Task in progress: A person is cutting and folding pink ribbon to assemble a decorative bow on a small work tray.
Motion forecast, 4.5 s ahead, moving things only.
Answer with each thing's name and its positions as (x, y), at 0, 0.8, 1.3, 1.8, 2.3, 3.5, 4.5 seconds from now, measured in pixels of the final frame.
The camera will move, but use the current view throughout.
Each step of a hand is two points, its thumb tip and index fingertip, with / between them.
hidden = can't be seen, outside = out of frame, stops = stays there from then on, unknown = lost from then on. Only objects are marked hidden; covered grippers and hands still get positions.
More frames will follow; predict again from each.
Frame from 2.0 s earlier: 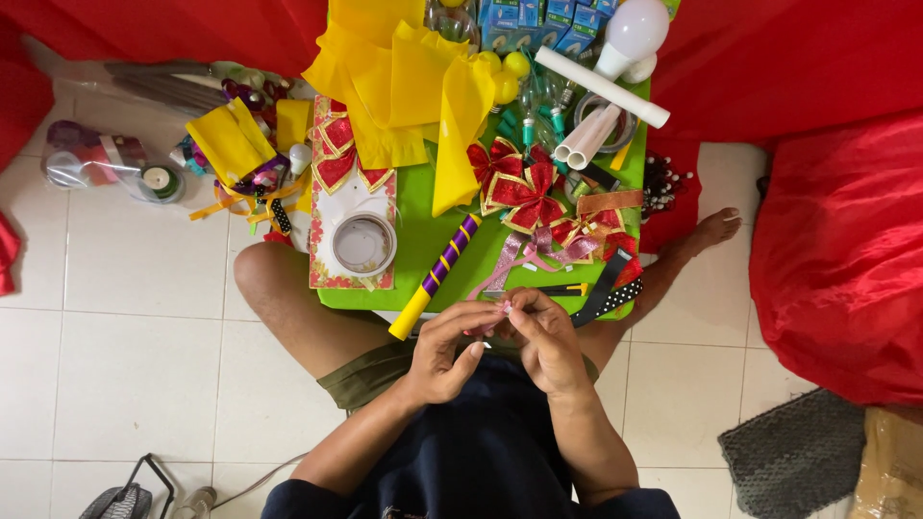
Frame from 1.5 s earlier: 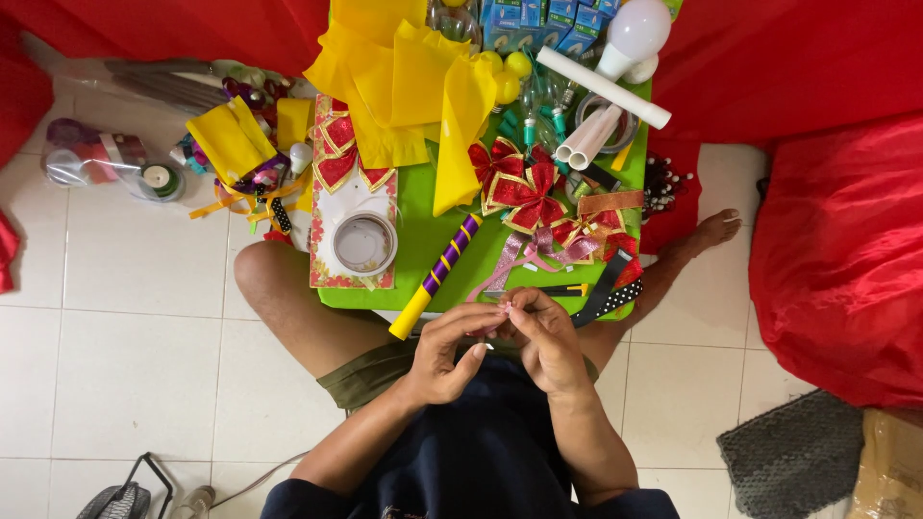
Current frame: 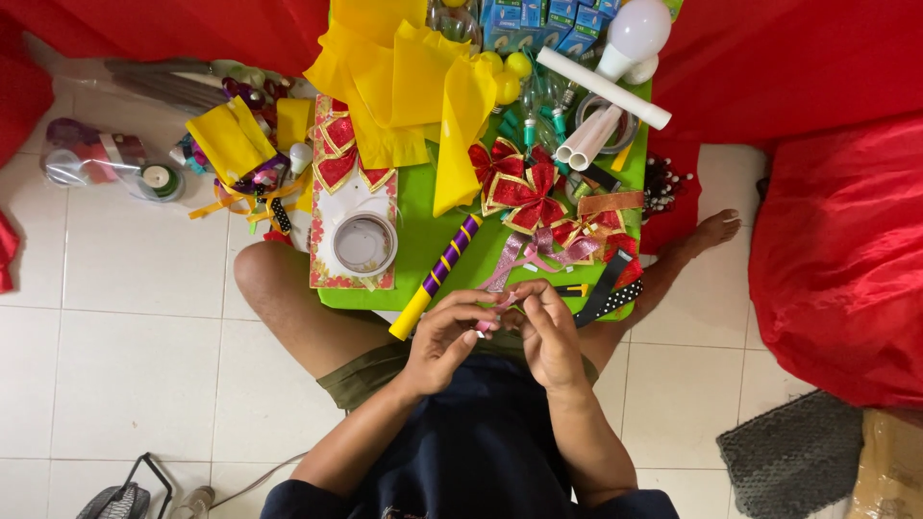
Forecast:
pink satin ribbon: (495, 313) (488, 316) (491, 314) (491, 311) (496, 303) (497, 322) (454, 240)
left hand: (475, 329)/(497, 314) (480, 336)/(501, 303) (472, 336)/(497, 303) (466, 327)/(487, 300) (472, 319)/(494, 318) (483, 343)/(498, 336) (391, 252)/(418, 182)
right hand: (529, 298)/(518, 293) (535, 302)/(524, 283) (503, 306)/(506, 292) (503, 302)/(505, 295) (505, 291)/(524, 277) (509, 308)/(526, 295) (486, 298)/(482, 295)

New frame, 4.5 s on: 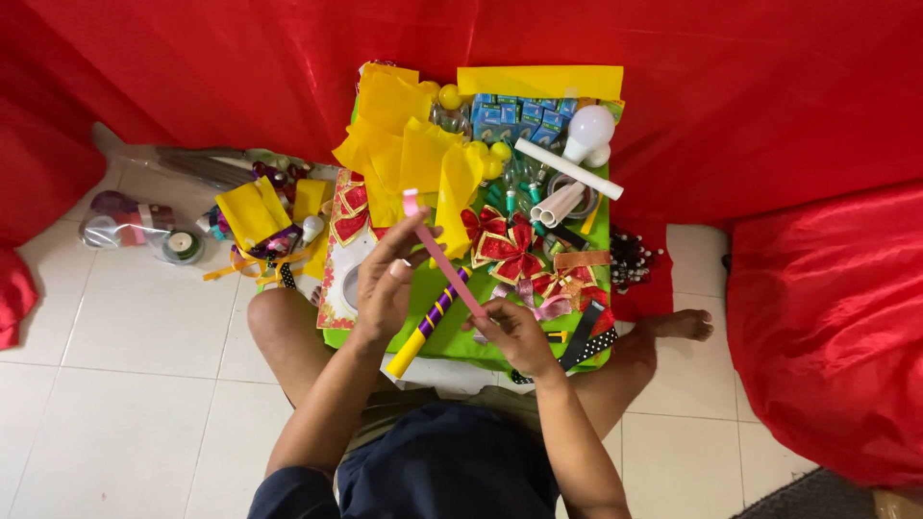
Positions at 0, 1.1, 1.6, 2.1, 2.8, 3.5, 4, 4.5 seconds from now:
pink satin ribbon: (448, 270) (316, 308) (313, 352) (338, 340) (332, 339) (425, 358) (431, 354) (433, 353)
left hand: (401, 266)/(423, 218) (128, 355)/(118, 271) (105, 415)/(94, 322) (121, 396)/(120, 306) (237, 404)/(273, 302) (382, 321)/(378, 307) (377, 305)/(377, 306) (381, 311)/(379, 310)
right hand: (476, 327)/(472, 325) (490, 337)/(487, 340) (500, 384)/(497, 383) (530, 361)/(523, 359) (469, 349)/(466, 340) (453, 311)/(453, 309) (462, 307)/(463, 305) (462, 306)/(463, 304)

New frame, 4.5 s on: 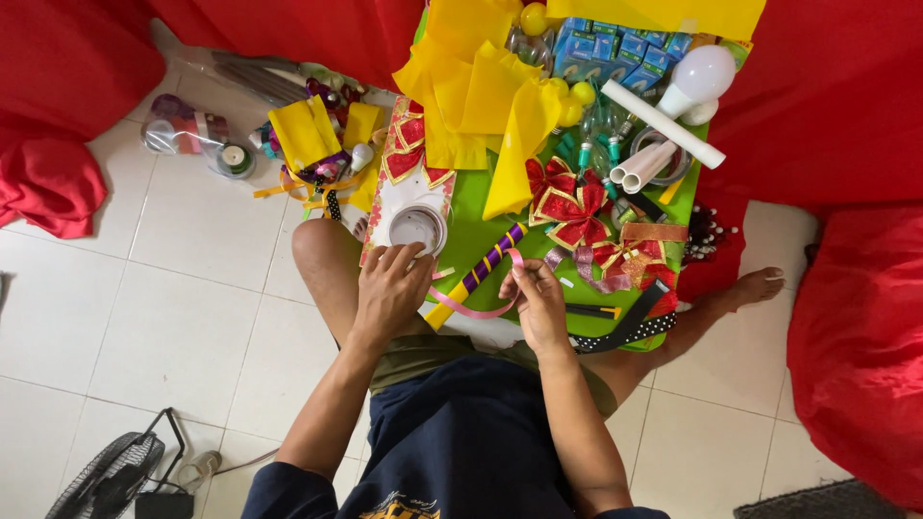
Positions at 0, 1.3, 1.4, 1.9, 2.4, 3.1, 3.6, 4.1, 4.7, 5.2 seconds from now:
pink satin ribbon: (479, 314) (445, 305) (432, 314) (350, 308) (355, 279) (495, 284) (516, 308) (493, 303) (493, 299) (487, 294)
left hand: (430, 263)/(428, 262) (386, 249)/(387, 252) (347, 246)/(350, 249) (189, 253)/(217, 252) (177, 246)/(193, 243) (495, 313)/(477, 303) (514, 321)/(504, 303) (515, 325)/(505, 306) (518, 317)/(506, 306) (516, 309)/(499, 302)
right hand: (516, 268)/(517, 266) (491, 349)/(489, 329) (491, 361)/(487, 339) (502, 369)/(499, 341) (530, 334)/(527, 330) (588, 305)/(537, 265) (580, 312)/(555, 261) (532, 317)/(526, 304) (521, 314)/(518, 299) (523, 318)/(524, 312)

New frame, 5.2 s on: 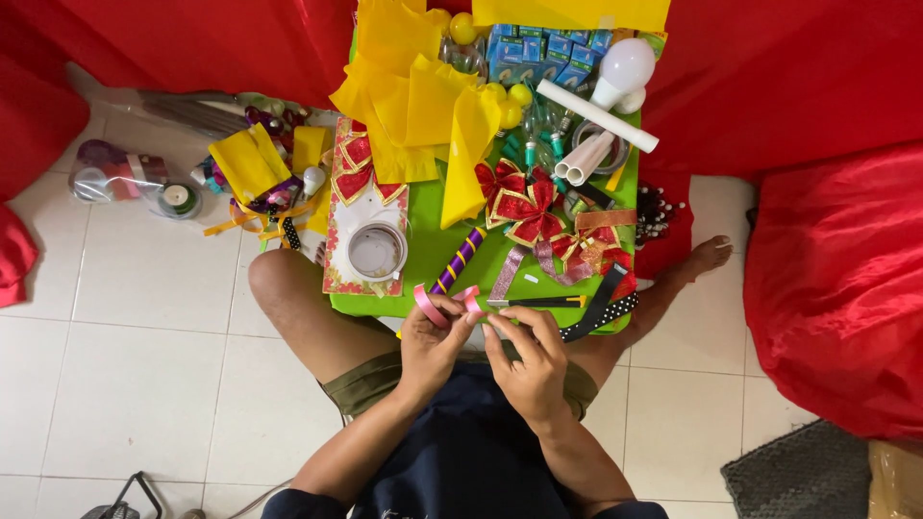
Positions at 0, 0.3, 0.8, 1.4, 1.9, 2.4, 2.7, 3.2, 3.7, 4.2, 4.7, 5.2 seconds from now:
pink satin ribbon: (450, 304) (450, 305) (450, 304) (446, 304) (433, 295) stops
left hand: (481, 314)/(463, 310) (482, 315)/(465, 311) (483, 316)/(465, 312) (468, 306)/(453, 305) (448, 301)/(430, 301) (437, 296)/(420, 297) stops
right hand: (488, 323)/(488, 317) (487, 321)/(487, 318) (492, 320)/(491, 318) (508, 312)/(503, 310) (614, 284)/(613, 284) (567, 284)/(564, 281) (541, 281)/(541, 282) (535, 281)/(534, 282) (548, 279)/(545, 274) (622, 253)/(622, 250) (639, 265)/(638, 245) (623, 254)/(625, 244)

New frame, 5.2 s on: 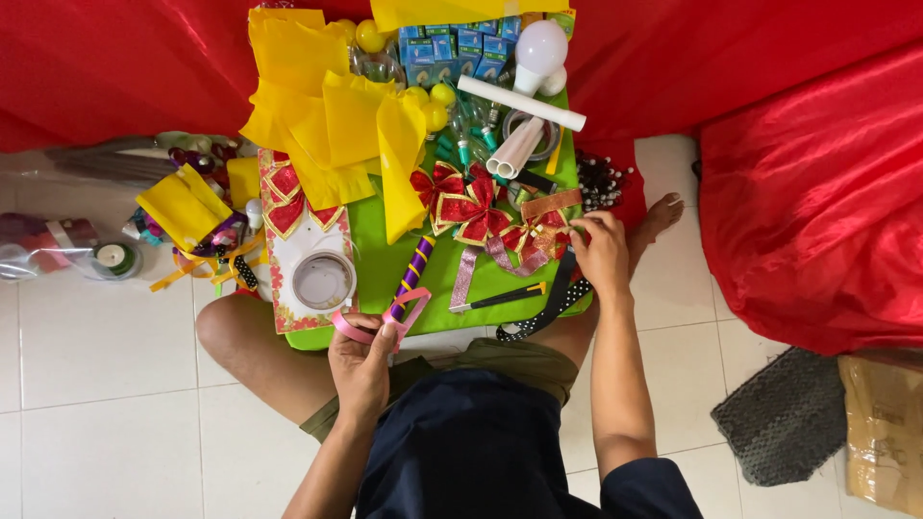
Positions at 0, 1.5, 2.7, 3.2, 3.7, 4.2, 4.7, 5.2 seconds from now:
small white piece of tape: hidden (582, 218) (613, 208) (599, 216) (587, 228) (591, 228) (596, 227) (585, 235)
right hand: (573, 235)/(573, 225) (586, 223)/(583, 223) (616, 213)/(621, 208) (599, 217)/(606, 214) (586, 228)/(588, 225) (593, 228)/(593, 226) (598, 225)/(595, 225) (591, 226)/(589, 219)

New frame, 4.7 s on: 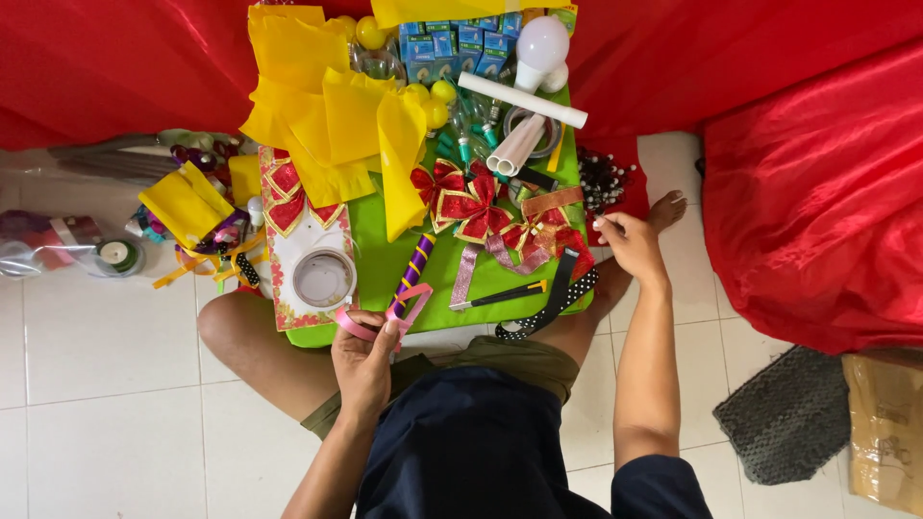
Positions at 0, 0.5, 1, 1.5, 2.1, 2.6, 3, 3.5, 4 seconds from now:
pink satin ribbon: (384, 317) (384, 317) (383, 318) (379, 320) (399, 324) (399, 338) (398, 339) (398, 339) (396, 324)
small white piece of tape: (597, 223) (586, 232) (576, 236) (516, 303) (448, 292) (352, 289) stops
left hand: (395, 319)/(380, 322) (396, 320)/(381, 324) (395, 320)/(379, 324) (393, 322)/(377, 326) (435, 353)/(420, 346) (440, 362)/(431, 358) (436, 363)/(426, 358) (437, 361)/(428, 356) (434, 355)/(423, 351)
right hand: (599, 222)/(596, 222) (592, 223)/(590, 216) (583, 229)/(582, 223) (523, 305)/(524, 294) (457, 295)/(449, 283) (359, 292)/(352, 287) (367, 295)/(351, 284) (371, 294)/(355, 291) (419, 279)/(410, 274)

